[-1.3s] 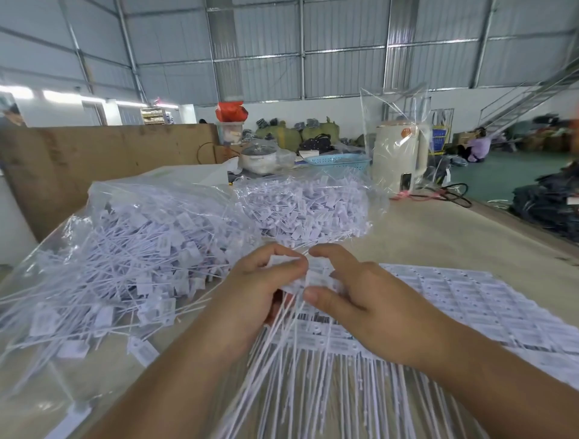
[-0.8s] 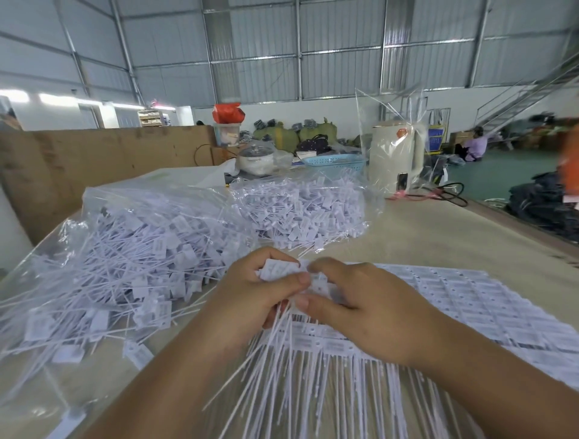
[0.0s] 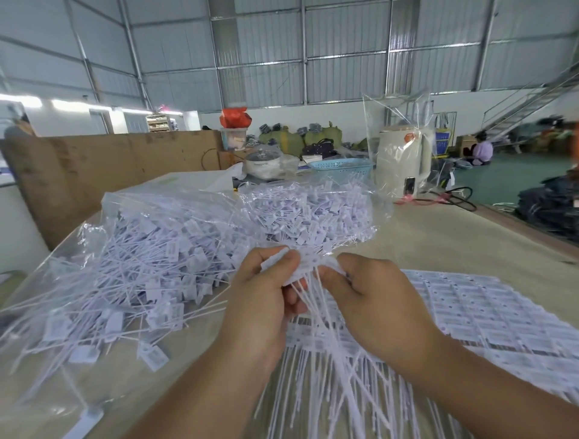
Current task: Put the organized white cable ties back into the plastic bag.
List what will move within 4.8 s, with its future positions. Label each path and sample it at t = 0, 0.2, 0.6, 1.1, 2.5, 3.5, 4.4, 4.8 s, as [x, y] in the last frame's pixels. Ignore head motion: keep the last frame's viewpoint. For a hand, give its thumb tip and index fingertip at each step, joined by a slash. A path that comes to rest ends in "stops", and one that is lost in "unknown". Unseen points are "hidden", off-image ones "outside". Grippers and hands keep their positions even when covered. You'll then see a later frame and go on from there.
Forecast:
bunch of white cable ties with tags: [308, 282] [308, 282] [305, 295] [308, 298] [301, 285] [301, 286] [327, 287] [330, 278]
left hand: [298, 252]/[298, 254] [298, 255]/[299, 256] [311, 262]/[313, 263] [326, 281]/[316, 266] [317, 270]/[301, 246] [317, 273]/[312, 256] [359, 294]/[325, 258] [348, 319]/[351, 305]
right hand: [317, 268]/[354, 295] [316, 265]/[348, 295] [310, 294]/[324, 279] [307, 312]/[302, 259] [325, 283]/[352, 307] [313, 279]/[315, 247] [319, 262]/[313, 256] [333, 252]/[327, 239]

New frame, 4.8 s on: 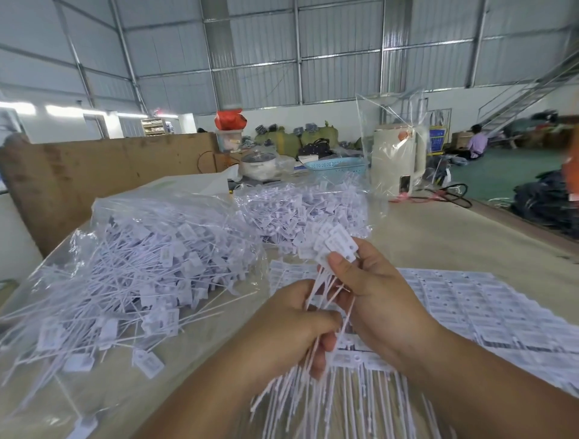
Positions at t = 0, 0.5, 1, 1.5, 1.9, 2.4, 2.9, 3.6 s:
bunch of white cable ties with tags: [324, 281] [298, 267] [261, 255] [176, 198] [248, 288] [237, 311] [225, 309] [225, 309]
strip of joined white cable ties: [342, 357] [342, 357] [342, 357] [332, 346] [328, 323] [326, 324] [333, 326] [336, 334]
left hand: [343, 321]/[345, 307] [311, 282]/[318, 301] [279, 244]/[273, 284] [194, 205]/[199, 234] [251, 302]/[232, 321] [244, 317]/[230, 326] [303, 337]/[304, 301] [307, 329]/[321, 306]
right hand: [326, 254]/[320, 241] [320, 273]/[317, 262] [312, 283]/[312, 271] [301, 339]/[299, 337] [310, 314]/[304, 311] [311, 291]/[311, 297] [329, 330]/[322, 306] [344, 340]/[327, 324]

